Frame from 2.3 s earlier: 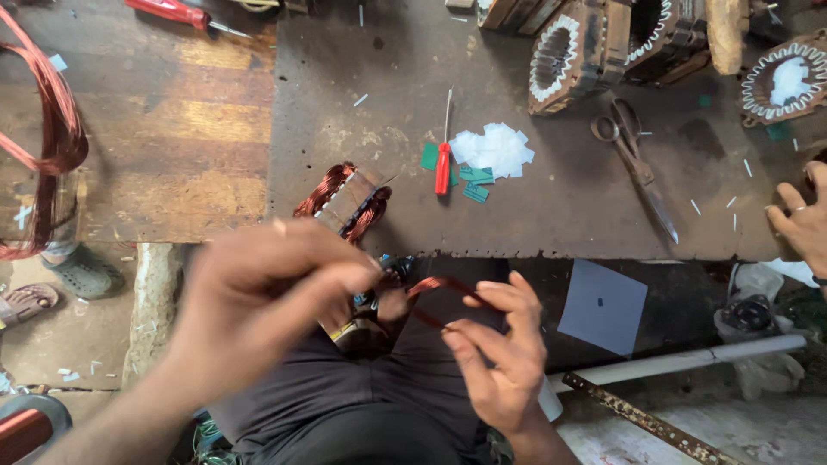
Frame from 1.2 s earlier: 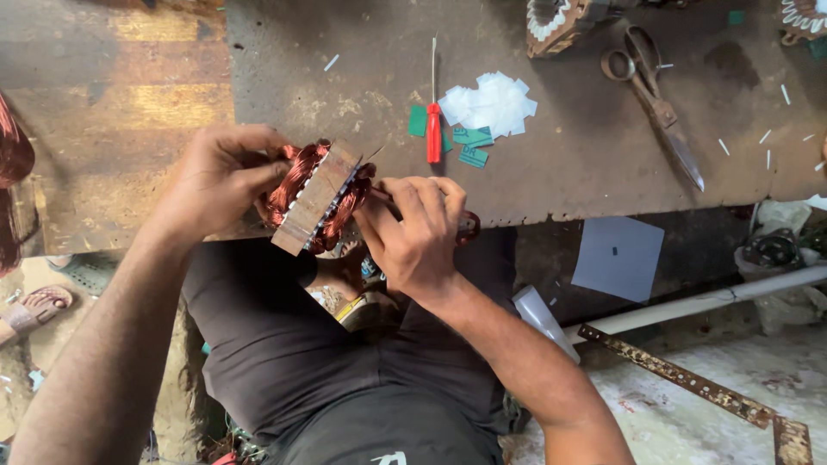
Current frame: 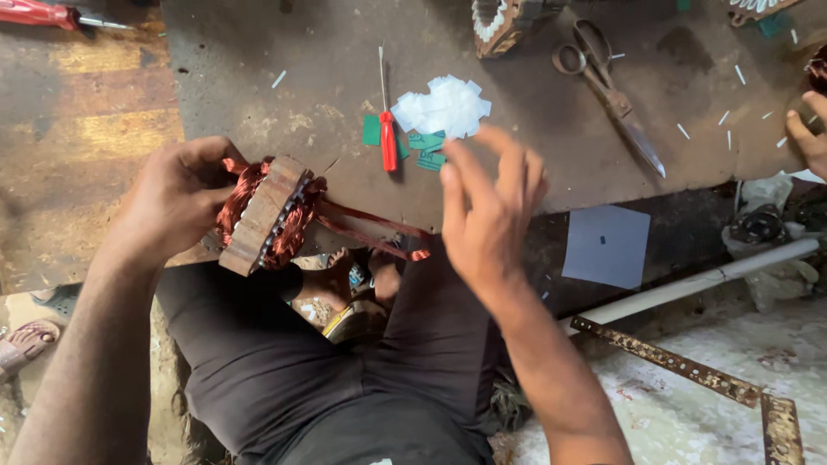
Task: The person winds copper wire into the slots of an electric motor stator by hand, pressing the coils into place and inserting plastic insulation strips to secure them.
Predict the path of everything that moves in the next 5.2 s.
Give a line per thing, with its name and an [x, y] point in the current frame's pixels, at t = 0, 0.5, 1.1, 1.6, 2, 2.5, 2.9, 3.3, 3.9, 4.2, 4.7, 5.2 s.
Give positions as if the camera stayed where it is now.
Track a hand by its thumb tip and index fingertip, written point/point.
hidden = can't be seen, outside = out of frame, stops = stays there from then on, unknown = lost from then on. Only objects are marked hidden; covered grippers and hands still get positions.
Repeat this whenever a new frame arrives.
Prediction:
motor stator with copper windings: [265, 214] [248, 226] [248, 226] [248, 226] [271, 211] [269, 212] [267, 212] [263, 208] [288, 201] [289, 201] [287, 195] [284, 195]
copper wire coil loop: [355, 225] [329, 228] [329, 228] [329, 228] [349, 202] [353, 204] [353, 211] [353, 215] [338, 244] [342, 229] [328, 234] [328, 240]
white plastic insulation strip: hidden [457, 221] [379, 325] hidden hidden hidden hidden hidden hidden hidden hidden hidden
left hand: [251, 185]/[250, 180] [218, 305]/[194, 305] [366, 334]/[364, 319] [134, 222]/[139, 214] [252, 192]/[255, 161] [245, 192]/[248, 182] [248, 182]/[250, 180] [171, 150]/[174, 133] [230, 175]/[243, 156] [242, 185]/[258, 168] [242, 218]/[260, 198] [236, 219]/[261, 200]
right hand: [441, 177]/[443, 152] [458, 238]/[462, 230] [383, 331]/[385, 319] [321, 234]/[327, 228] [320, 223]/[322, 218] [323, 228]/[319, 211] [294, 269]/[306, 218] [262, 280]/[280, 257] [356, 214]/[344, 212] [334, 227]/[346, 207] [330, 231]/[329, 213] [337, 229]/[325, 206]

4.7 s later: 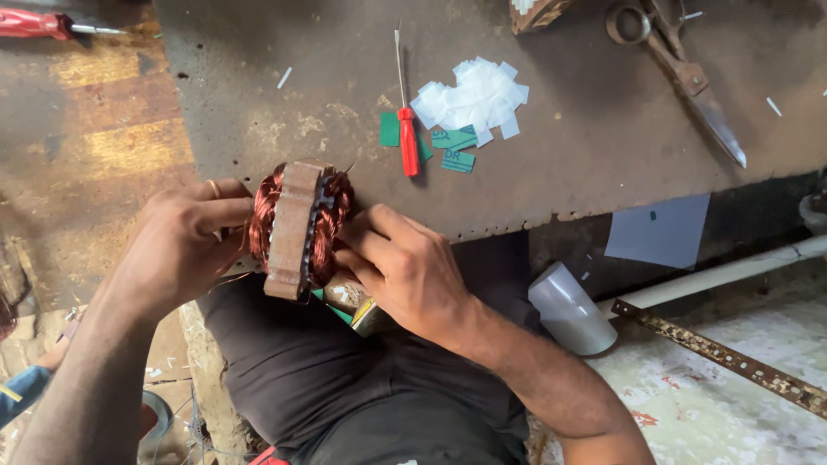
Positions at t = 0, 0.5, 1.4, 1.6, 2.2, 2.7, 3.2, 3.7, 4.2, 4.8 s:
motor stator with copper windings: [295, 230] [291, 231] [291, 230] [298, 233] [307, 228] [295, 228] [308, 242] stops
copper wire coil loop: [346, 252] [346, 259] [349, 255] [347, 269] [347, 292] [375, 297] [361, 291] stops
white plastic insulation strip: hidden hidden hidden hidden hidden hidden [493, 215] [403, 338] [377, 319] hidden
left hand: [255, 236]/[272, 214] [249, 237]/[273, 216] [274, 229]/[275, 188] [282, 220]/[288, 183] [294, 210]/[305, 186] [282, 210]/[293, 185] [178, 298]/[172, 279] [385, 348]/[388, 327] [307, 345]/[298, 337] [202, 178]/[202, 172]
right hand: [347, 255]/[345, 236] [355, 251]/[340, 229] [347, 250]/[339, 234] [356, 263]/[350, 255] [351, 277]/[337, 256] [454, 272]/[453, 267] [483, 245]/[499, 218] [406, 352]/[409, 332] [394, 331]/[392, 321] [346, 258]/[357, 254]

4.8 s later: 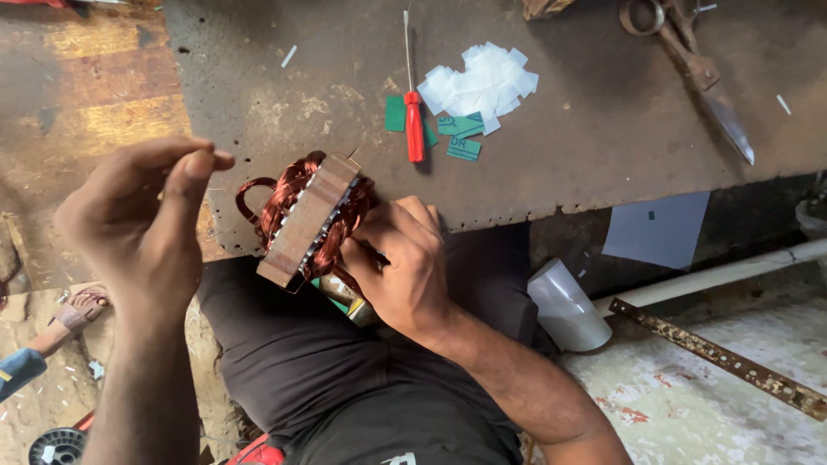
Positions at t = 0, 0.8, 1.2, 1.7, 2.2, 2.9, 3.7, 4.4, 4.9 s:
motor stator with copper windings: [310, 221] [309, 214] [307, 214] [296, 218] [274, 242] [260, 235] [246, 261] stops
copper wire coil loop: [353, 271] [349, 270] [353, 267] [362, 275] [363, 270] [406, 240] [411, 231] [486, 251] [419, 259]
left hand: [200, 155]/[201, 149] [284, 188]/[284, 169] [287, 191]/[288, 172] [252, 159]/[254, 143] [277, 196]/[237, 126] [249, 238]/[189, 199] [239, 147]/[263, 115] [556, 214]/[509, 208] [528, 212]/[498, 198]
right hand: [346, 243]/[357, 240] [346, 237]/[354, 230] [359, 259]/[344, 234] [399, 264]/[395, 243] [448, 280]/[434, 283] [513, 276]/[511, 255] [514, 265]/[518, 256] [413, 300]/[386, 276] [464, 269]/[454, 259]

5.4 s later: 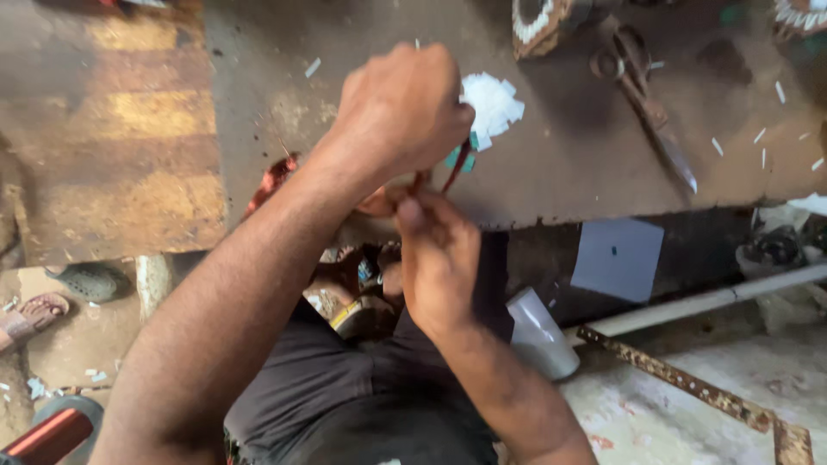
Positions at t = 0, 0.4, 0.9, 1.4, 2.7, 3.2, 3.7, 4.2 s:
motor stator with copper windings: [284, 181] [284, 181] [284, 181] [308, 190] stops
copper wire coil loop: [439, 172] [432, 180] [373, 212] [375, 210] [369, 201] stops
left hand: [452, 104]/[434, 112] [500, 95]/[455, 100] [236, 142]/[246, 150] [292, 215]/[306, 199] [277, 185]/[290, 173] [260, 174]/[267, 163] [261, 176]/[271, 147] [260, 186]/[273, 161]
right hand: [404, 194]/[389, 188] [390, 212]/[387, 185] [324, 249]/[328, 225] [319, 251]/[338, 223] [333, 223]/[347, 216] [336, 221]/[346, 216] [356, 223]/[364, 226] [336, 212]/[358, 222]

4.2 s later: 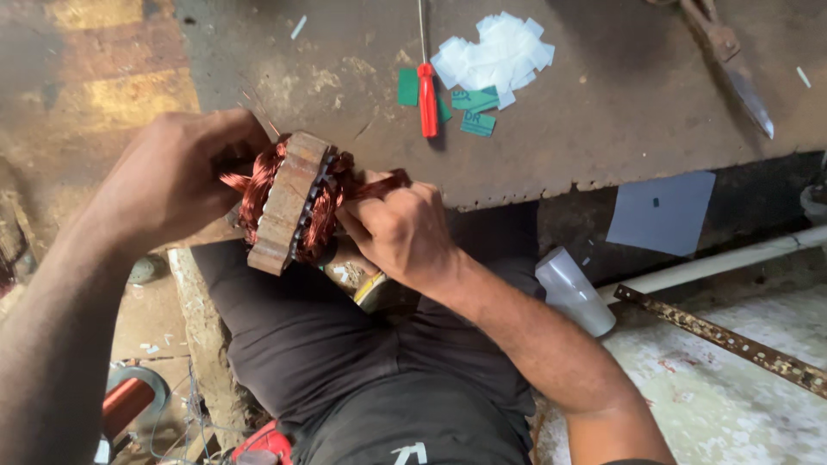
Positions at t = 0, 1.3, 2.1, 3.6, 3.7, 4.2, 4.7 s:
motor stator with copper windings: [289, 201] [284, 213] [278, 188] [307, 163] stops
copper wire coil loop: [372, 187] [365, 175] [361, 208] [357, 222] stops
left hand: [254, 184]/[264, 153] [257, 207]/[256, 179] [245, 186]/[245, 139] [273, 185]/[296, 153] [277, 183]/[297, 147] [278, 176]/[295, 146] [290, 175]/[284, 130]
right hand: [338, 208]/[364, 217] [306, 282]/[324, 243] [388, 194]/[402, 178] [356, 192]/[353, 175] [353, 198]/[353, 181] [351, 188]/[356, 180] [358, 190]/[358, 177]

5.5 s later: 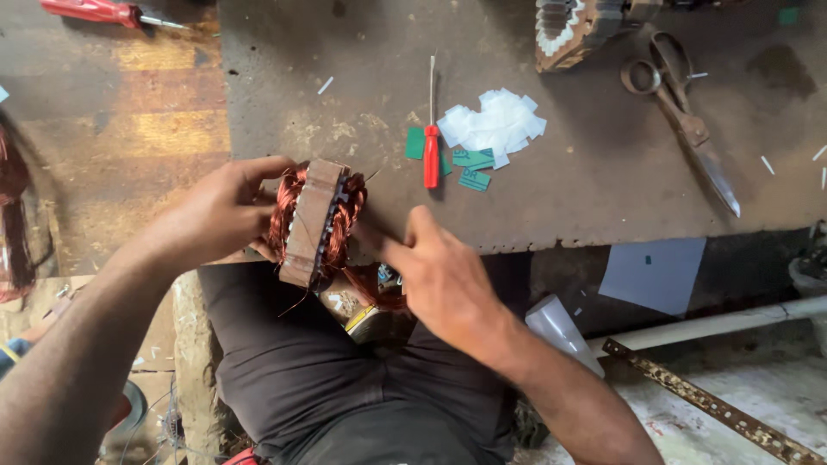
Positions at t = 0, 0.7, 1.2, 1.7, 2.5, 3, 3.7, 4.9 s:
motor stator with copper windings: [314, 222] [292, 214] [294, 224] [297, 224] [306, 229] [299, 231] stops
copper wire coil loop: [368, 269] [382, 205] [383, 216] [383, 217] [355, 219] [357, 213] [358, 207] [350, 209]
left hand: [289, 210]/[308, 170] [285, 203]/[289, 160] [299, 196]/[319, 157] [313, 200]/[317, 158] [318, 198]/[322, 167] [285, 220]/[283, 141] [293, 233]/[300, 231] [297, 228]/[310, 205]
right hand: [405, 261]/[364, 226] [335, 261]/[285, 234] [426, 236]/[412, 226] [414, 286]/[395, 243] [373, 273]/[352, 252] [357, 256]/[344, 238] [358, 256]/[354, 235] [348, 248]/[363, 235]

